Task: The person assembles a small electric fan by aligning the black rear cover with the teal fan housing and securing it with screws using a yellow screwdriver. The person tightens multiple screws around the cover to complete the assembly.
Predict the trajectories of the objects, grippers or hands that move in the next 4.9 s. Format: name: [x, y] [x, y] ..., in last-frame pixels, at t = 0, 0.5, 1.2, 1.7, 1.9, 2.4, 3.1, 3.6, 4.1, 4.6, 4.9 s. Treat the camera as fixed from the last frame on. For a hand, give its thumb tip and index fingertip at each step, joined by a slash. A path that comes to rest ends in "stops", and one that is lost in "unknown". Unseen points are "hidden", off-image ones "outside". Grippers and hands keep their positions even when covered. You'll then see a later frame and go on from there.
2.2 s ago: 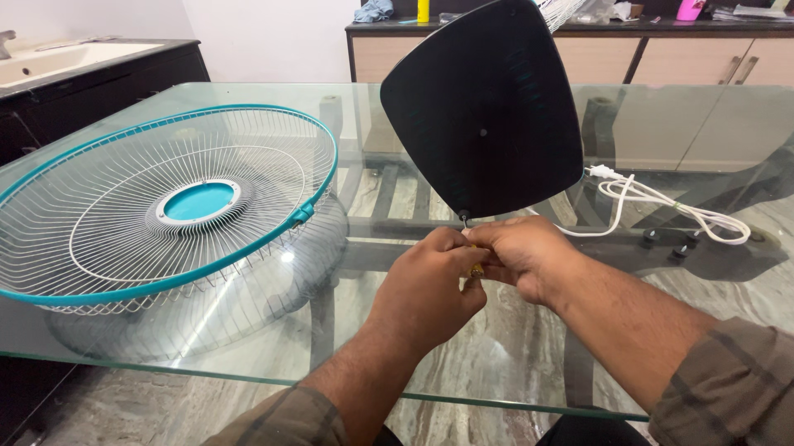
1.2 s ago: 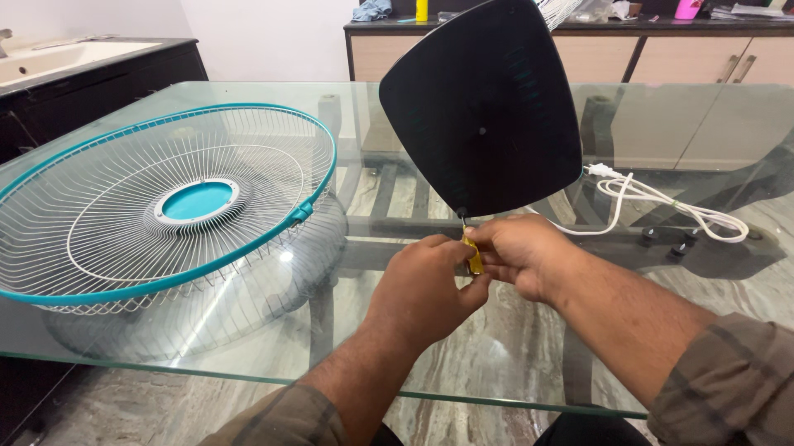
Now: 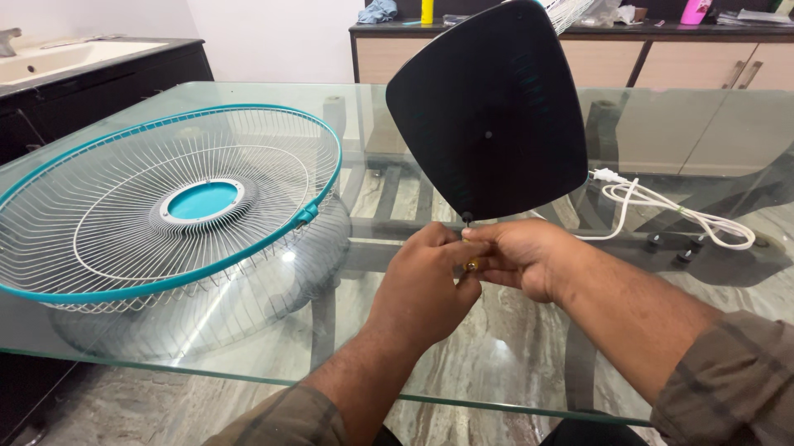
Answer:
yellow screwdriver: [471, 260] [470, 252] [468, 250] [471, 253] [467, 250] [471, 258] [465, 254] [467, 252] [455, 258] [458, 245] [461, 257]
left hand: [473, 278]/[484, 245] [473, 280]/[475, 255] [476, 283]/[472, 256] [484, 281]/[463, 258] [475, 282]/[467, 263] [482, 287]/[479, 253] [466, 277]/[478, 253] [484, 275]/[456, 261] [457, 274]/[457, 260] [458, 264]/[467, 260] [470, 278]/[467, 255]

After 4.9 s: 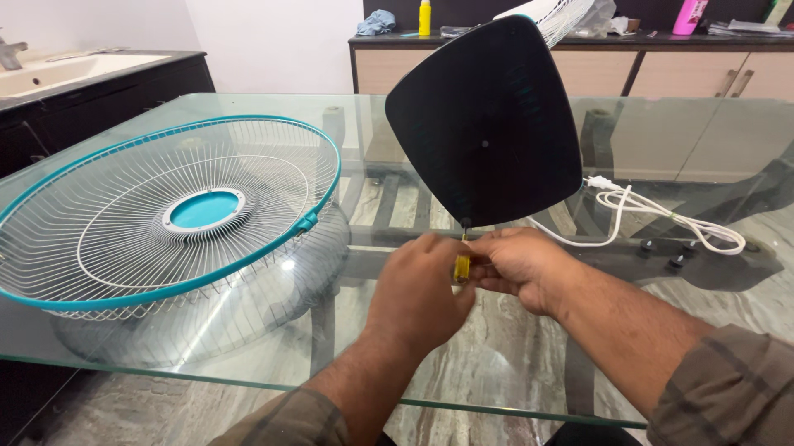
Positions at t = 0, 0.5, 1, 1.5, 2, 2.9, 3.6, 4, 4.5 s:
yellow screwdriver: [462, 263] [456, 257] [455, 250] [456, 247] [457, 242] [461, 234] [381, 266] stops
left hand: [471, 283]/[467, 261] [467, 269]/[445, 272] [449, 267]/[446, 266] [456, 258]/[445, 253] [448, 229]/[460, 254] [456, 258]/[451, 262] [468, 226]/[443, 229] [474, 224]/[449, 234] [466, 224]/[453, 231]
right hand: [464, 241]/[463, 253] [463, 241]/[461, 256] [490, 236]/[501, 236] [558, 177]/[558, 169] [559, 189]/[553, 192] [555, 191]/[559, 202] [541, 198]/[567, 203] stops

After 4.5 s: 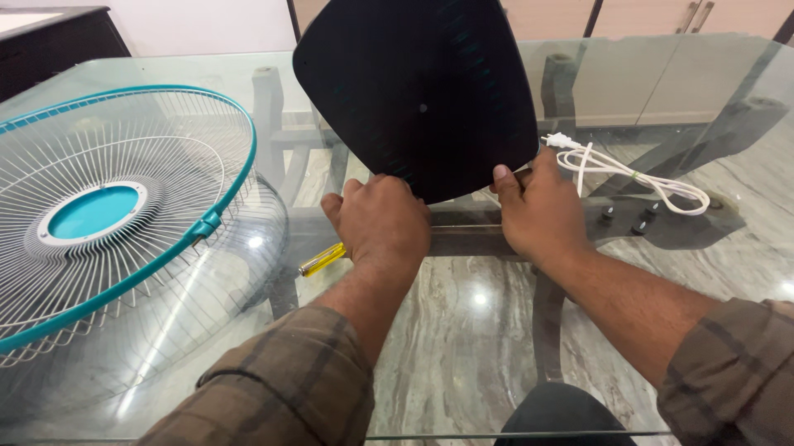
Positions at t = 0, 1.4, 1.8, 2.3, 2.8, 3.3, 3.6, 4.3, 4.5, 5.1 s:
yellow screwdriver: [329, 256] [329, 256] [353, 239] [400, 235] [398, 231] [405, 226] [406, 229] [407, 228] [407, 228] [397, 237]
left hand: [415, 204]/[402, 212] [402, 218]/[391, 206] [354, 252]/[335, 253] [398, 247]/[388, 248] [395, 240]/[383, 251] [405, 234]/[398, 239] [411, 236]/[401, 243] [411, 238]/[396, 240] [412, 240]/[397, 236] [402, 244]/[383, 242]
right hand: [500, 169]/[521, 167] [496, 173]/[521, 177] [489, 183]/[526, 177] [494, 182]/[534, 146] [495, 183]/[533, 149] [494, 174]/[520, 149] [502, 165]/[505, 159] [504, 166]/[504, 166] [502, 166]/[502, 168] [503, 182]/[539, 154]

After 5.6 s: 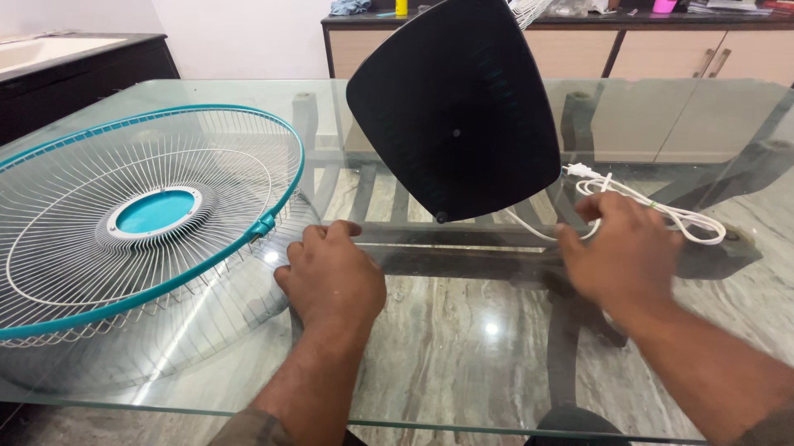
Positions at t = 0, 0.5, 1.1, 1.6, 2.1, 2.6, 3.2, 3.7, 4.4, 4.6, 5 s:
yellow screwdriver: hidden hidden [350, 257] [350, 257] [350, 257] [350, 257] [350, 257] [350, 257] [350, 257] [350, 257] [366, 247]
black rubber foot with screw: hidden hidden [470, 251] [464, 245] [463, 251] [462, 253] [541, 193] [553, 176] [555, 170] [557, 167] [551, 172]
left hand: [360, 256]/[349, 230] [389, 244]/[380, 233] [463, 257]/[463, 224] [458, 259]/[461, 242] [456, 258]/[453, 252] [454, 254]/[452, 252] [463, 267]/[457, 265] [455, 261]/[450, 264] [456, 259]/[450, 263] [456, 260]/[450, 262] [382, 248]/[350, 207]
right hand: [563, 234]/[585, 211] [626, 240]/[626, 235] [477, 249]/[462, 244] [479, 243]/[471, 238] [465, 260]/[459, 247] [467, 257]/[458, 246] [545, 196]/[540, 191] [553, 182]/[553, 178] [552, 175]/[555, 177] [561, 176]/[583, 155] [547, 175]/[550, 159]

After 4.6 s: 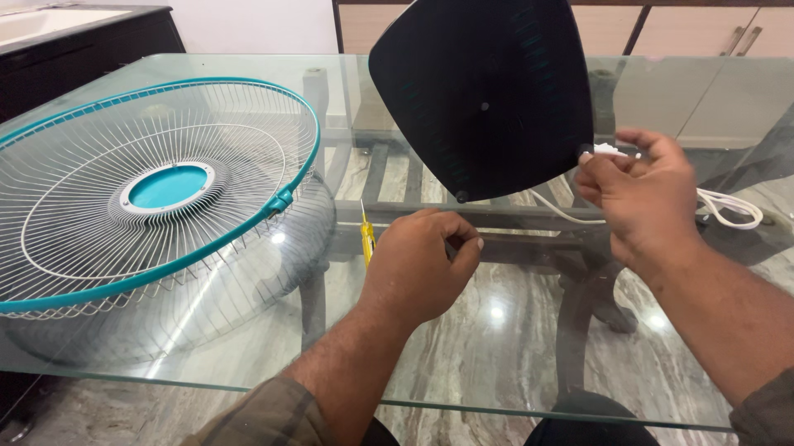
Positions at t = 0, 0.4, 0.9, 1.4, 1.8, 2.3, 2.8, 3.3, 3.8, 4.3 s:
yellow screwdriver: [367, 237] [384, 228] [404, 217] [550, 210] [535, 203] [534, 204] [535, 203] [537, 206] [531, 211] [539, 207]
black rubber foot with screw: [586, 151] [578, 156] [560, 160] stops
left hand: [476, 245]/[470, 247] [399, 230]/[367, 186] [409, 229]/[402, 198] [535, 214]/[534, 202] [521, 213]/[522, 204] [523, 215]/[518, 203] [525, 210]/[522, 203] [528, 218]/[522, 219] [533, 224]/[522, 213] [534, 227]/[520, 217]
right hand: [590, 161]/[615, 139] [575, 160]/[578, 143] [555, 167]/[564, 149] [557, 171]/[562, 151] [556, 168]/[560, 152] [553, 169]/[559, 151] [556, 174]/[530, 189] [554, 171]/[539, 181] [541, 174]/[532, 199] [552, 176]/[531, 190]

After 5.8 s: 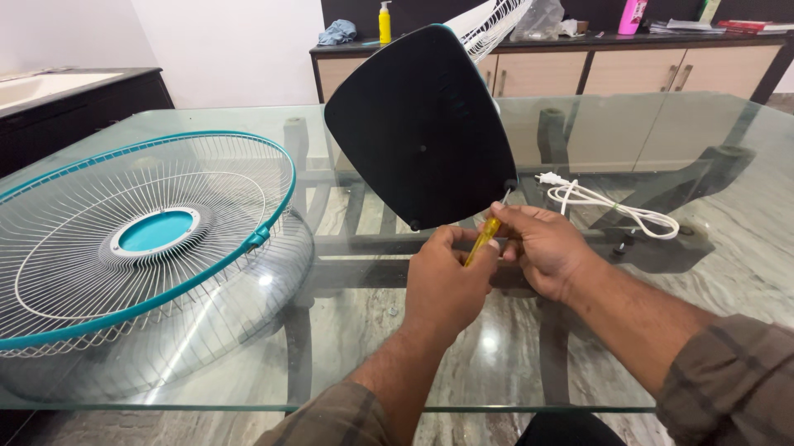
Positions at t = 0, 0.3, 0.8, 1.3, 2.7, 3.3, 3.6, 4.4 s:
left hand: [490, 246]/[478, 243] [482, 244]/[484, 237] [484, 254]/[472, 246] [487, 245]/[473, 233] [489, 250]/[478, 244] [481, 241]/[474, 240] [490, 243]/[482, 243] [497, 243]/[487, 272]

